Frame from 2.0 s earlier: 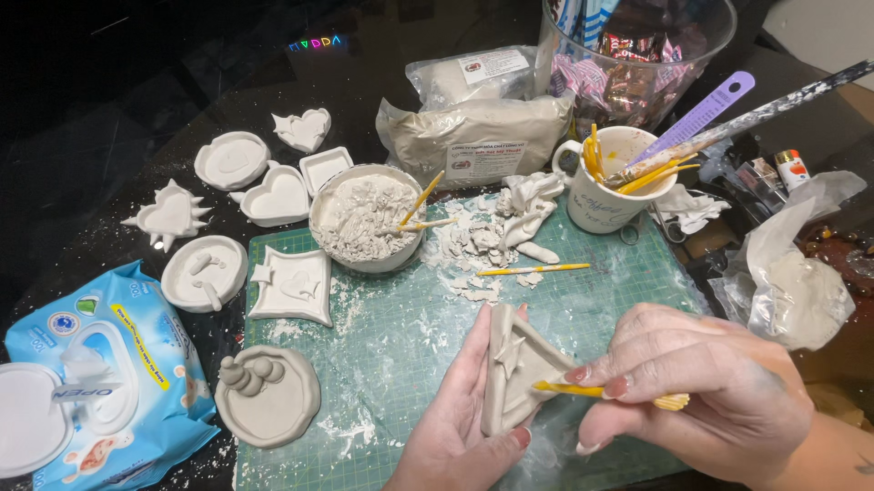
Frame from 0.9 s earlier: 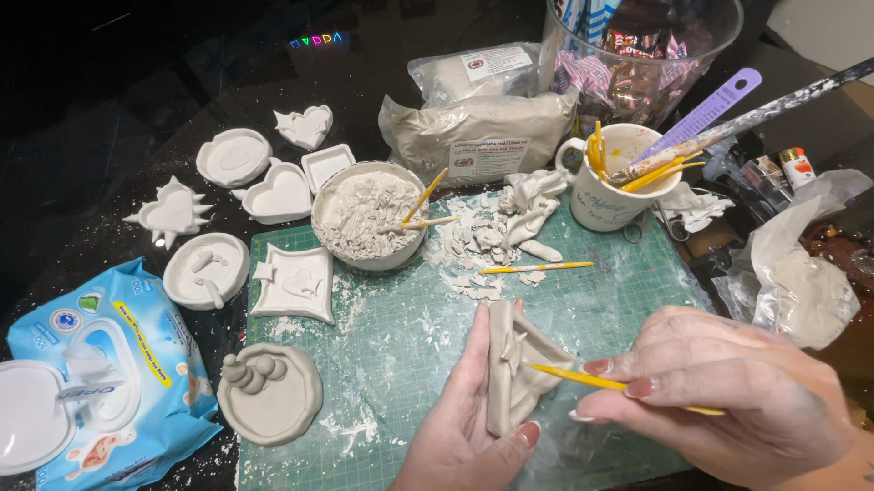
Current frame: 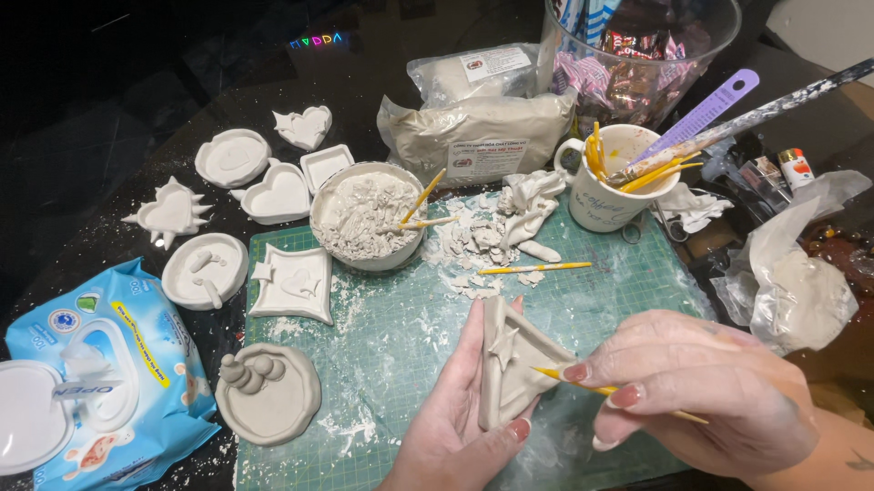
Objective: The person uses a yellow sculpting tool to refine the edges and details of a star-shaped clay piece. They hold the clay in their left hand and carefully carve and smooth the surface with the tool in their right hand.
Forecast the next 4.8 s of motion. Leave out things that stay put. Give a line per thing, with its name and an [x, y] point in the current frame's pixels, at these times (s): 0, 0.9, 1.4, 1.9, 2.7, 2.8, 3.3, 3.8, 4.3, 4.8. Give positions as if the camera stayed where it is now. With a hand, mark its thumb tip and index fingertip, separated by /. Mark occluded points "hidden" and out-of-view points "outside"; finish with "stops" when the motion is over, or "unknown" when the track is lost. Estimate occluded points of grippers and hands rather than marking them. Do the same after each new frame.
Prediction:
triangular clay dish with star: [516, 363] [519, 367] [520, 368] [520, 369] [521, 371] [520, 371] [536, 384] stops
yellow sculpting tool: [615, 394] [607, 405] [603, 409] [606, 412] [603, 409] [612, 412] [595, 313] [585, 318] stops
left hand: [529, 427]/[485, 305] [528, 431]/[490, 314] [531, 433]/[491, 315] [531, 434]/[495, 314] [533, 438]/[495, 316] [527, 438]/[496, 316] [534, 452]/[513, 318] stops
right hand: [582, 422]/[624, 396] [583, 436]/[614, 407] [597, 443]/[600, 423] [609, 445]/[605, 425] [604, 444]/[581, 429] [596, 446]/[611, 418] [610, 286]/[615, 278] [594, 293]/[612, 286] stops

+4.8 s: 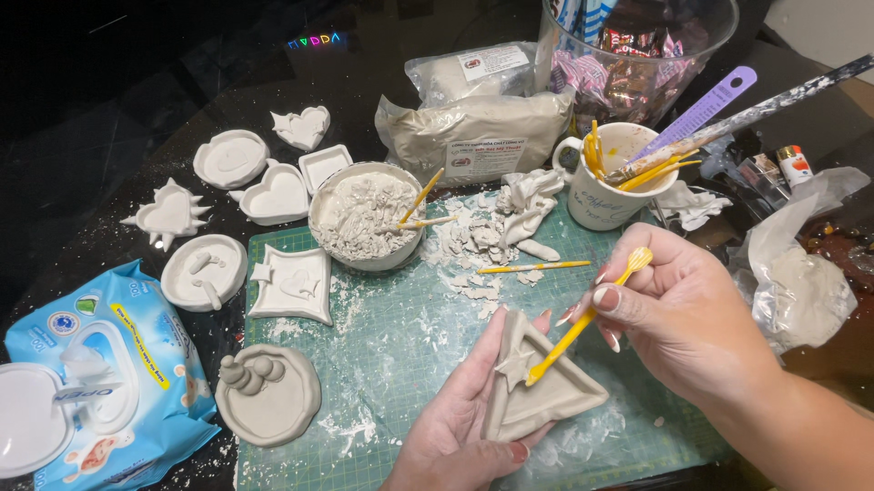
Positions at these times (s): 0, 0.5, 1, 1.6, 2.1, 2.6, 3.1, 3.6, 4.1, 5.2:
triangular clay dish with star: [535, 383] [530, 378] [531, 382] [531, 376] [526, 369] [542, 388] [541, 388] [544, 395] stops
yellow sculpting tool: [589, 315] [626, 334] [653, 372] [635, 396] [678, 261] [703, 267] [699, 324] [661, 333] [671, 334] [677, 354]
left hand: [534, 454]/[511, 313] [526, 447]/[504, 311] [513, 455]/[514, 313] [529, 451]/[512, 317] [536, 429]/[501, 308] [543, 449]/[525, 334] [519, 433]/[525, 338] [514, 431]/[530, 351] [515, 435]/[529, 349] [523, 447]/[530, 348]
right hand: [596, 293]/[613, 287] [633, 340]/[659, 310] [648, 414]/[675, 362] [615, 447]/[641, 392] [765, 217]/[729, 234] [777, 221]/[735, 226] [741, 340]/[740, 317] [684, 348]/[693, 337] [698, 353]/[702, 341] [695, 379]/[702, 356]

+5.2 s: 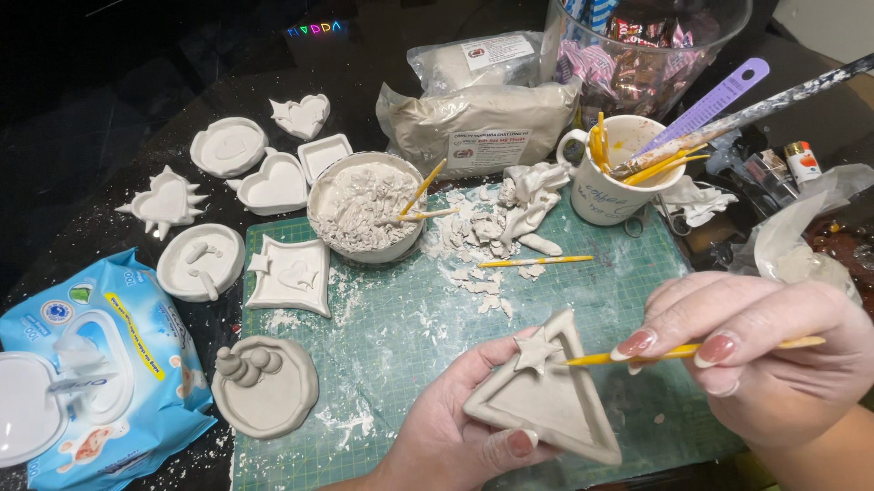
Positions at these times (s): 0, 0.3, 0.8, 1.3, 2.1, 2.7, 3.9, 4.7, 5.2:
triangular clay dish with star: [549, 394] [550, 394] [552, 395] [553, 394] [541, 397] [545, 404] [533, 378] [518, 377] [501, 359]
yellow sculpting tool: [687, 351] [703, 348] [711, 349] [739, 354] [705, 275] [700, 290] [681, 291] [677, 286] [613, 287]
left hand: [526, 442]/[533, 342] [528, 443]/[536, 342] [534, 447]/[546, 339] [535, 447]/[540, 340] [491, 396]/[547, 340] [504, 407]/[548, 345] [505, 421]/[522, 330] [497, 411]/[504, 333] [524, 407]/[486, 297]
right hand: [705, 377]/[713, 354] [723, 375]/[737, 348] [735, 370]/[743, 346] [788, 370]/[779, 352] [748, 252]/[742, 252] [736, 276]/[734, 271] [709, 285]/[732, 279] [728, 290]/[736, 279] [659, 279]/[672, 267]

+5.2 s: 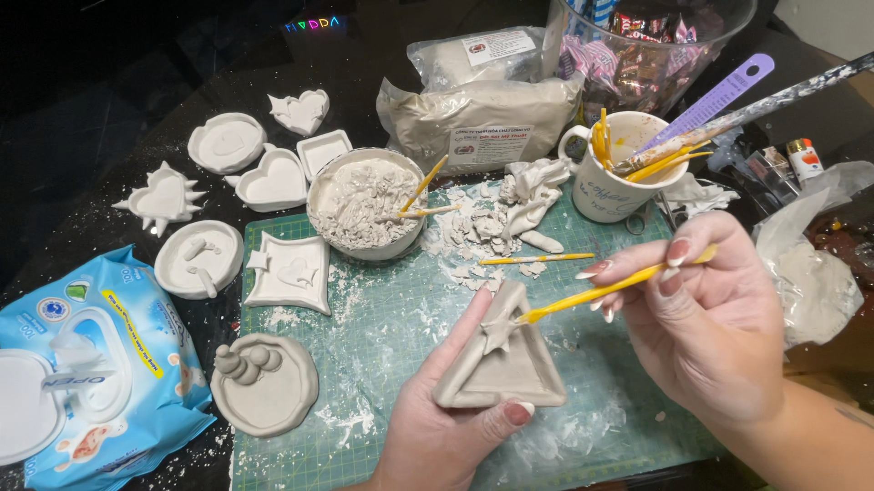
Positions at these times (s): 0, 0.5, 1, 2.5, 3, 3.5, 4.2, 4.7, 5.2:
triangular clay dish with star: [503, 359] [500, 356] [500, 356] [506, 363] [509, 365] [514, 369] [519, 374] [519, 389] [522, 394]
yellow sculpting tool: [616, 286] [586, 279] [592, 277] [601, 271] [599, 279] [600, 278] [646, 256] [633, 274] [624, 291]
left hand: [526, 407]/[487, 296] [529, 403]/[480, 298] [530, 405]/[482, 298] [534, 409]/[490, 304] [534, 411]/[492, 305] [532, 417]/[497, 309] [536, 421]/[503, 311] [475, 396]/[511, 314] [483, 389]/[514, 318]
right hand: [663, 278]/[676, 266] [631, 267]/[640, 257] [635, 260]/[647, 250] [638, 255]/[650, 241] [641, 262]/[650, 248] [637, 261]/[647, 246] [693, 232]/[703, 215] [671, 242]/[660, 201] [657, 261]/[639, 219]

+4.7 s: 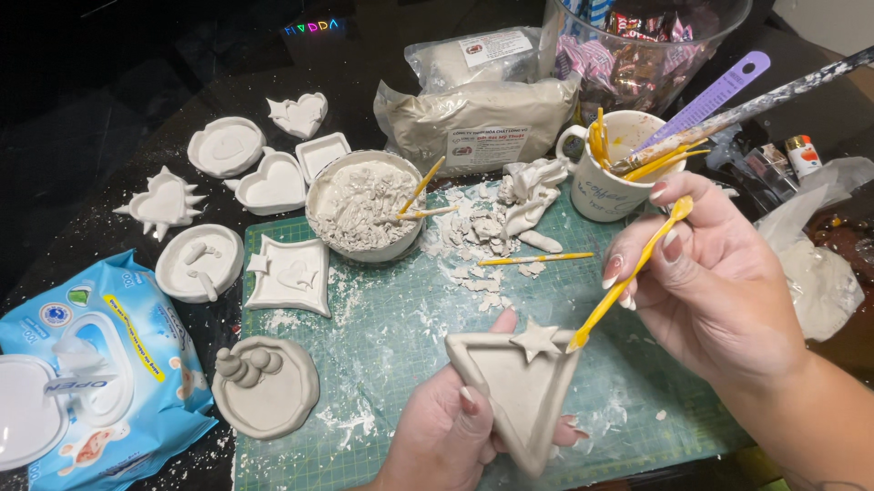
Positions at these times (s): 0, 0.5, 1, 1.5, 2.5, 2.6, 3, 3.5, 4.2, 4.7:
triangular clay dish with star: [518, 390] [520, 395] [521, 396] [522, 398] [525, 405] [527, 408] [521, 416] stops
yellow sculpting tool: [630, 274] [620, 291] [616, 290] [617, 291] [632, 278] [622, 292] [629, 295] [612, 309] stops
left hand: [473, 397]/[510, 315] [481, 390]/[513, 319] [482, 392]/[514, 323] [483, 395]/[514, 324] [487, 391]/[524, 333] [487, 388]/[534, 345] [479, 375]/[544, 357] [487, 378]/[554, 367] stops
right hand: [666, 242]/[655, 201] [652, 260]/[634, 219] [645, 265]/[625, 225] [645, 268]/[627, 228] [661, 237]/[663, 220] [656, 249]/[671, 237] [652, 270]/[646, 227] [633, 282]/[614, 232] [627, 285]/[616, 243] [639, 276]/[634, 240]

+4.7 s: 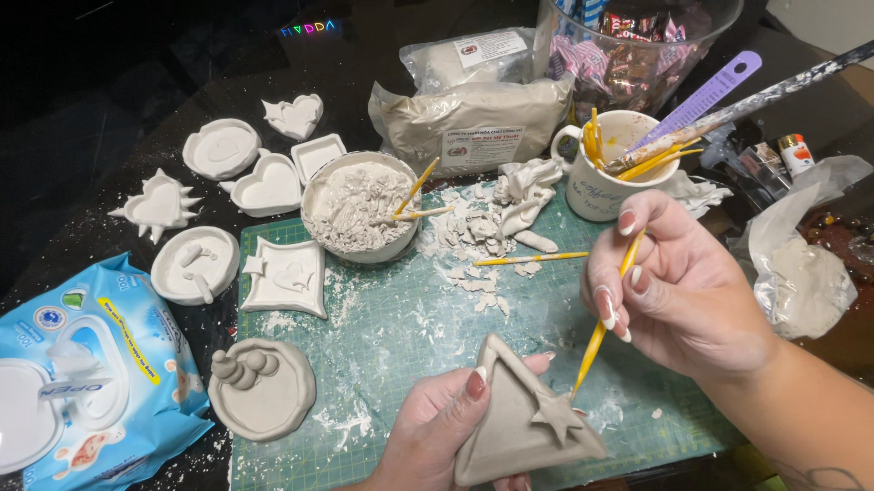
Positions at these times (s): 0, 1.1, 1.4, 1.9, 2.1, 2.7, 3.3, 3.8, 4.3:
triangular clay dish with star: [520, 420] [518, 413] [470, 337] [479, 309] [487, 322] [510, 366] [505, 370] stops
yellow sculpting tool: [608, 308] [640, 255] [700, 125] [591, 133] [595, 121] [644, 201] [607, 251] stops
left hand: [483, 379]/[547, 365] [480, 377]/[539, 353] [430, 314]/[479, 290] [443, 291]/[484, 282] [454, 307]/[489, 279] [470, 353]/[520, 310] [471, 346]/[523, 315] [470, 354]/[518, 317] [468, 358]/[517, 317]
right hand: [632, 275]/[628, 239] [665, 227]/[670, 185] [755, 83]/[764, 79] [602, 117]/[588, 118] [600, 104]/[593, 103] [690, 143]/[680, 140] [651, 192]/[646, 194] [655, 200]/[648, 199] [648, 199]/[644, 204]

